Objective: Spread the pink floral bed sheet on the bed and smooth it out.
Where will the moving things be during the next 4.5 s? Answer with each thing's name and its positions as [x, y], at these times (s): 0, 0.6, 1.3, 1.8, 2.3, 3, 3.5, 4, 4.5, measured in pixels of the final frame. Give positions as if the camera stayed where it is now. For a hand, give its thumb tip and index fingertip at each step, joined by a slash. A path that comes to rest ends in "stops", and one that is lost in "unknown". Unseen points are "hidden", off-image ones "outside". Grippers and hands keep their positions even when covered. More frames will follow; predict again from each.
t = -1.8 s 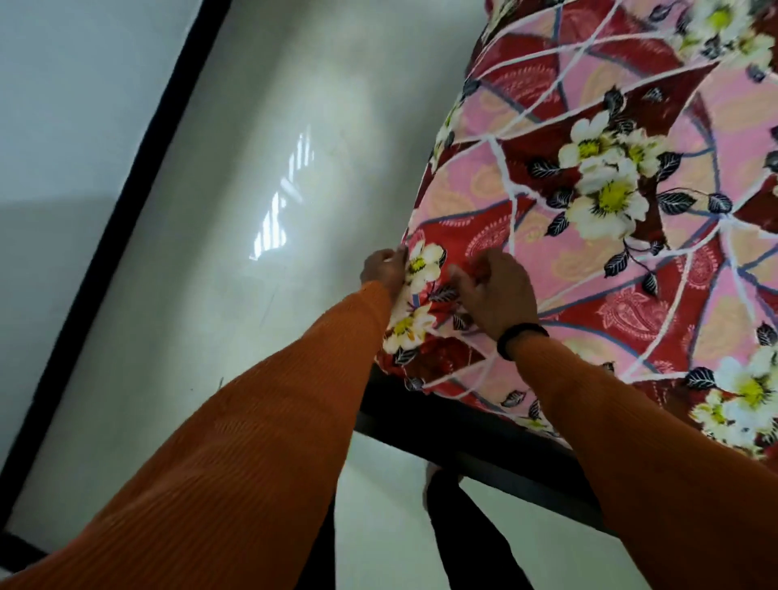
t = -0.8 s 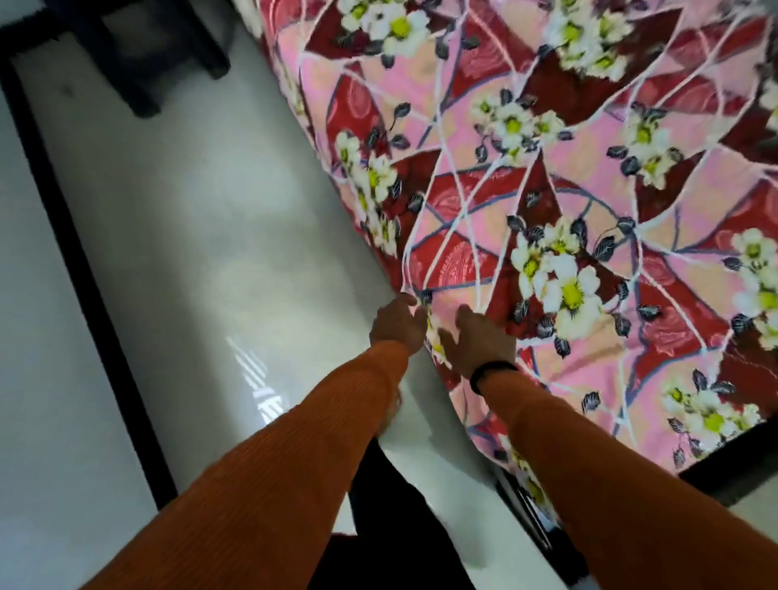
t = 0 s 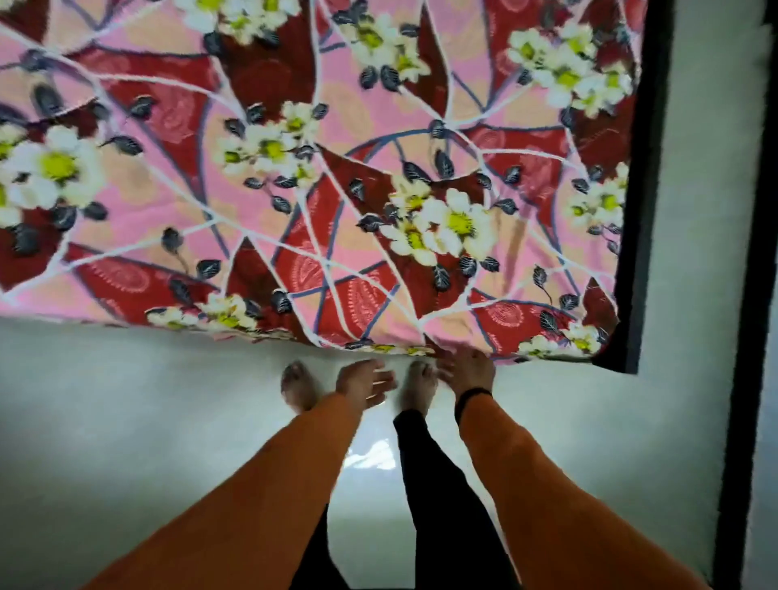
pink floral bed sheet: [328, 176] [432, 239] [432, 257] [412, 230] [405, 227] [394, 222] [341, 249] [278, 229] [251, 225]
left hand: [375, 365]/[383, 369] [447, 327]/[457, 310] [431, 329]/[450, 309] [426, 350]/[433, 341] unknown
right hand: [453, 346]/[450, 350] [610, 340]/[551, 324] [633, 321]/[604, 321] [401, 333]/[388, 295] unknown

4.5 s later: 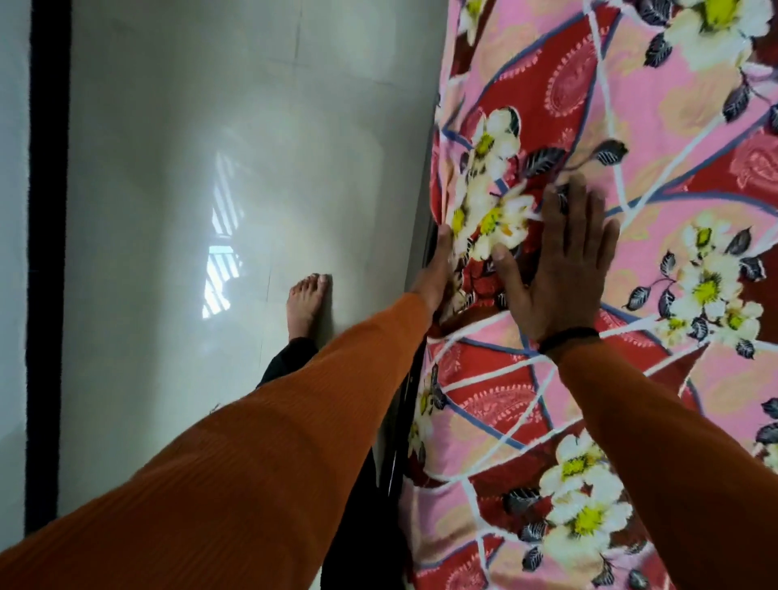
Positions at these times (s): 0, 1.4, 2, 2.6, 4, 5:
pink floral bed sheet: [620, 268] [664, 80] outside outside outside outside
left hand: [457, 228]/[472, 253] [472, 117]/[461, 150] outside/[491, 32] outside/[514, 54] outside outside
right hand: [501, 245]/[560, 190] [526, 48]/outside outside outside outside outside

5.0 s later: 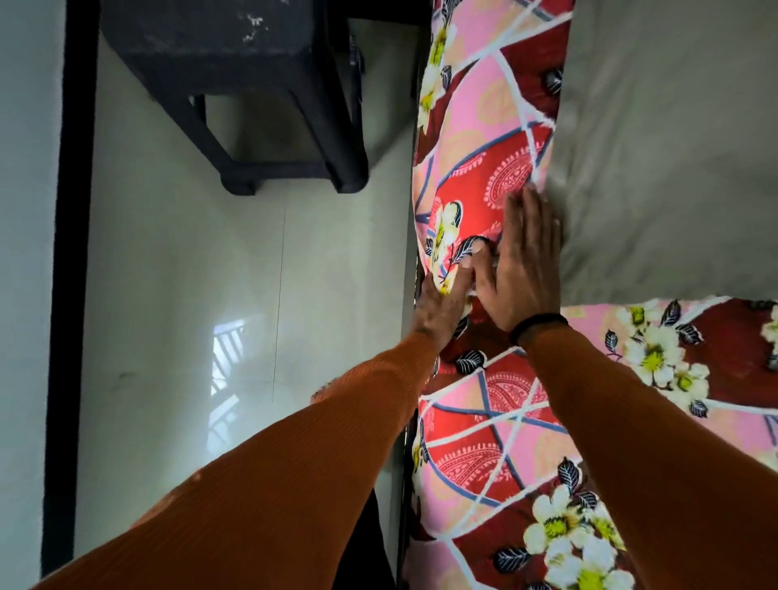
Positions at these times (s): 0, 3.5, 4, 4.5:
pink floral bed sheet: [596, 401] [585, 503] stops
grey-green pillow: [675, 152] outside outside outside
left hand: [471, 262]/[440, 268] outside unknown
right hand: [483, 242]/[520, 196] outside outside outside

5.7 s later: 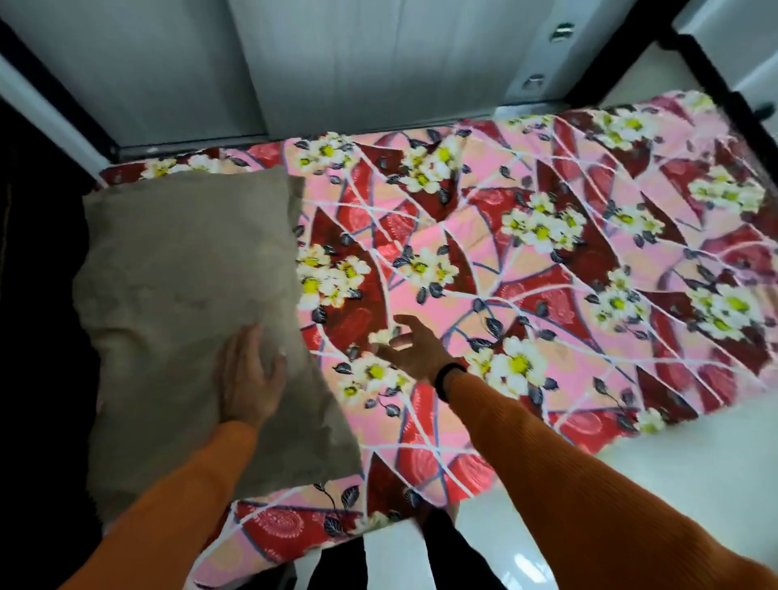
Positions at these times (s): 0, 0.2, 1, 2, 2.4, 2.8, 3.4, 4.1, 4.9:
pink floral bed sheet: [486, 286] [486, 286] [486, 286] [486, 286] [486, 286] [486, 286] outside [689, 178] [679, 186]
grey-green pillow: [201, 335] [245, 340] [245, 340] [245, 340] [245, 340] [245, 340] hidden hidden hidden
left hand: [279, 351]/[260, 328] [455, 367]/[437, 352] outside outside outside outside [768, 112]/[745, 111] [709, 152]/[674, 149] [703, 104]/[695, 101]
right hand: [370, 346]/[392, 321] [521, 370]/[531, 346] outside outside outside outside outside [672, 110]/[654, 127] [655, 108]/[661, 109]

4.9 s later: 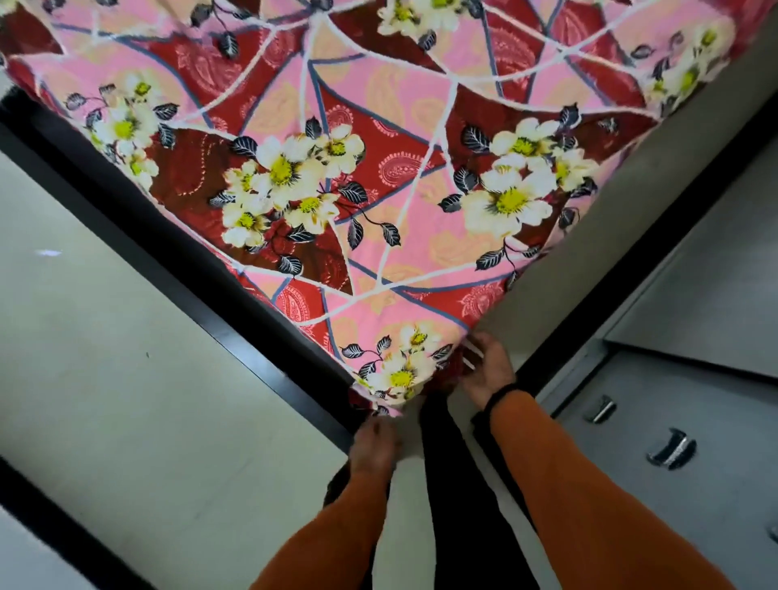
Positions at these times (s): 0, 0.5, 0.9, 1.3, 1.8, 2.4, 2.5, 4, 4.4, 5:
pink floral bed sheet: [377, 158] [377, 154] [412, 143] [475, 100] outside outside outside hidden outside outside
right hand: [468, 337]/[460, 337] [460, 350]/[458, 348] [517, 294]/[518, 290] [543, 263]/[549, 268] [632, 189]/[606, 187] [596, 217]/[596, 226] [640, 168]/[629, 176] unknown

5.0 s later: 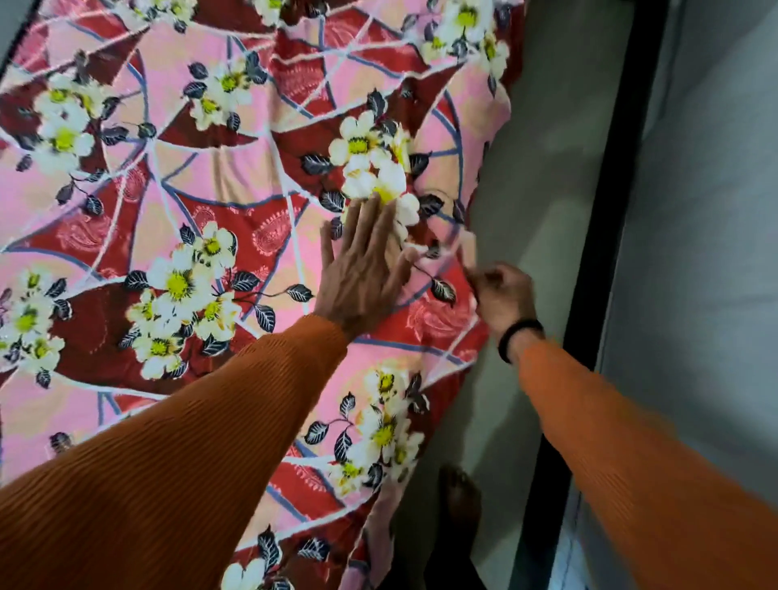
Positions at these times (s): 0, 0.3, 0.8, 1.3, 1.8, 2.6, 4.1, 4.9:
pink floral bed sheet: [231, 243] [233, 222] [259, 160] [273, 168] [274, 170] [274, 185] [309, 125] [329, 71]
left hand: [407, 250]/[386, 204] [408, 241]/[385, 194] [412, 160]/[395, 121] [437, 161]/[417, 116] [442, 153]/[431, 106] [447, 150]/[435, 109] [466, 122]/[451, 78] [495, 32]/outside
right hand: [472, 273]/[477, 290] [497, 253]/[496, 273] [508, 161]/[514, 169] [478, 228]/[464, 248] [442, 242]/[426, 254] [461, 328]/[456, 330] [448, 176]/[424, 223] [510, 143]/[514, 143]

